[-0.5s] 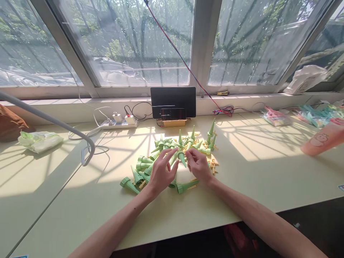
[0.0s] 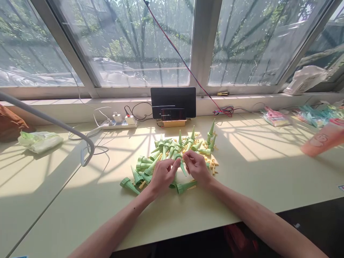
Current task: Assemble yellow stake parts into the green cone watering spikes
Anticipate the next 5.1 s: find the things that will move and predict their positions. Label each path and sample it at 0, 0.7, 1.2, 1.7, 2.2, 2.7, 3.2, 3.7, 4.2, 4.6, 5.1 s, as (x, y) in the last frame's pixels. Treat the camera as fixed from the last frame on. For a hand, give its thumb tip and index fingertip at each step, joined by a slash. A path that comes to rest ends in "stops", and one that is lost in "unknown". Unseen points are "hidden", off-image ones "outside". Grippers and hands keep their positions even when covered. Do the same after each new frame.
left hand: (180, 160)/(174, 174) (183, 164)/(174, 173) (180, 162)/(182, 157) (176, 156)/(174, 178) (182, 163)/(179, 168) (180, 163)/(185, 158) (176, 157)/(176, 157) (180, 160)/(177, 172) (183, 163)/(172, 170) (179, 162)/(182, 160) (176, 155)/(178, 172)

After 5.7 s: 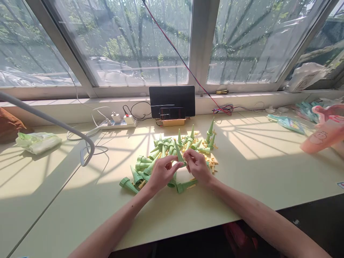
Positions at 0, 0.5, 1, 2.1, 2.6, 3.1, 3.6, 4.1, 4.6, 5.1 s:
left hand: (182, 163)/(180, 162) (180, 162)/(182, 158) (176, 155)/(177, 170) (183, 164)/(177, 165) (180, 161)/(180, 155) (178, 155)/(177, 176) (183, 163)/(180, 169) (183, 166)/(182, 164) (181, 163)/(184, 159) (183, 163)/(172, 172)

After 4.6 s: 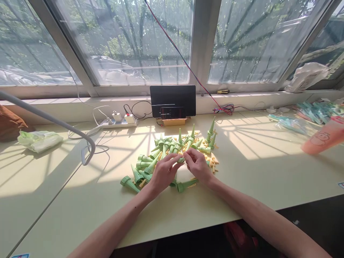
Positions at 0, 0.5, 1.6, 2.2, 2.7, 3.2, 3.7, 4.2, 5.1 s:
green cone watering spike: (181, 159) (179, 158) (177, 155) (178, 154) (179, 155) (177, 156) (181, 160) (180, 164) (179, 172)
left hand: (181, 163)/(185, 159) (183, 162)/(173, 171) (183, 160)/(182, 162) (180, 161)/(186, 160) (181, 161)/(186, 162) (180, 158)/(180, 158) (182, 163)/(179, 161) (181, 164)/(177, 170) (186, 174)/(183, 179)
right hand: (184, 154)/(186, 160) (183, 156)/(186, 162) (182, 157)/(184, 161) (178, 163)/(184, 166) (178, 164)/(183, 167) (188, 150)/(187, 155) (193, 146)/(191, 151) (192, 147)/(191, 153) (197, 142)/(196, 145)

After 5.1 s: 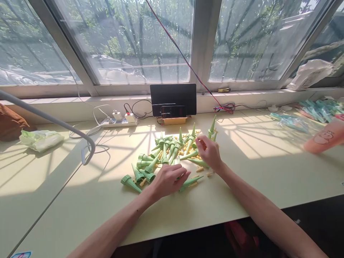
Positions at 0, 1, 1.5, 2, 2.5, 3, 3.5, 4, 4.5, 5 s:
small yellow stake part: hidden hidden hidden hidden hidden (189, 149) (183, 153) (182, 154) (184, 152) (185, 150)
left hand: (187, 172)/(184, 178) (184, 168)/(181, 175) (184, 168)/(181, 175) (185, 168)/(182, 176) (185, 168)/(181, 175) (181, 163)/(180, 167) (183, 167)/(182, 168) (185, 168)/(184, 174) (189, 173)/(188, 168) (184, 165)/(186, 158)
right hand: (197, 141)/(197, 144) (198, 143)/(198, 145) (202, 154)/(201, 158) (201, 156)/(199, 159) (200, 156)/(202, 159) (190, 150)/(190, 152) (185, 155)/(184, 156) (184, 157)/(183, 158) (186, 154)/(185, 154) (187, 153)/(187, 153)

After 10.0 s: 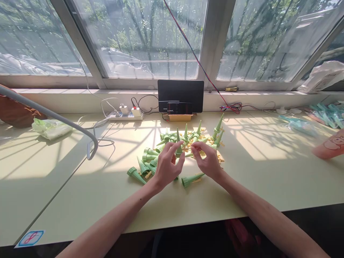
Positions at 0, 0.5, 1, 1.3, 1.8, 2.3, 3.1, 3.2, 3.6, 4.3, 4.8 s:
right hand: (193, 149)/(191, 149) (192, 150)/(189, 150) (191, 151)/(189, 149) (191, 152)/(189, 149) (190, 151)/(189, 150) (190, 151)/(191, 156) (189, 151)/(196, 161) (189, 151)/(193, 160) (188, 153)/(187, 151) (188, 152)/(188, 157) (188, 154)/(186, 153)

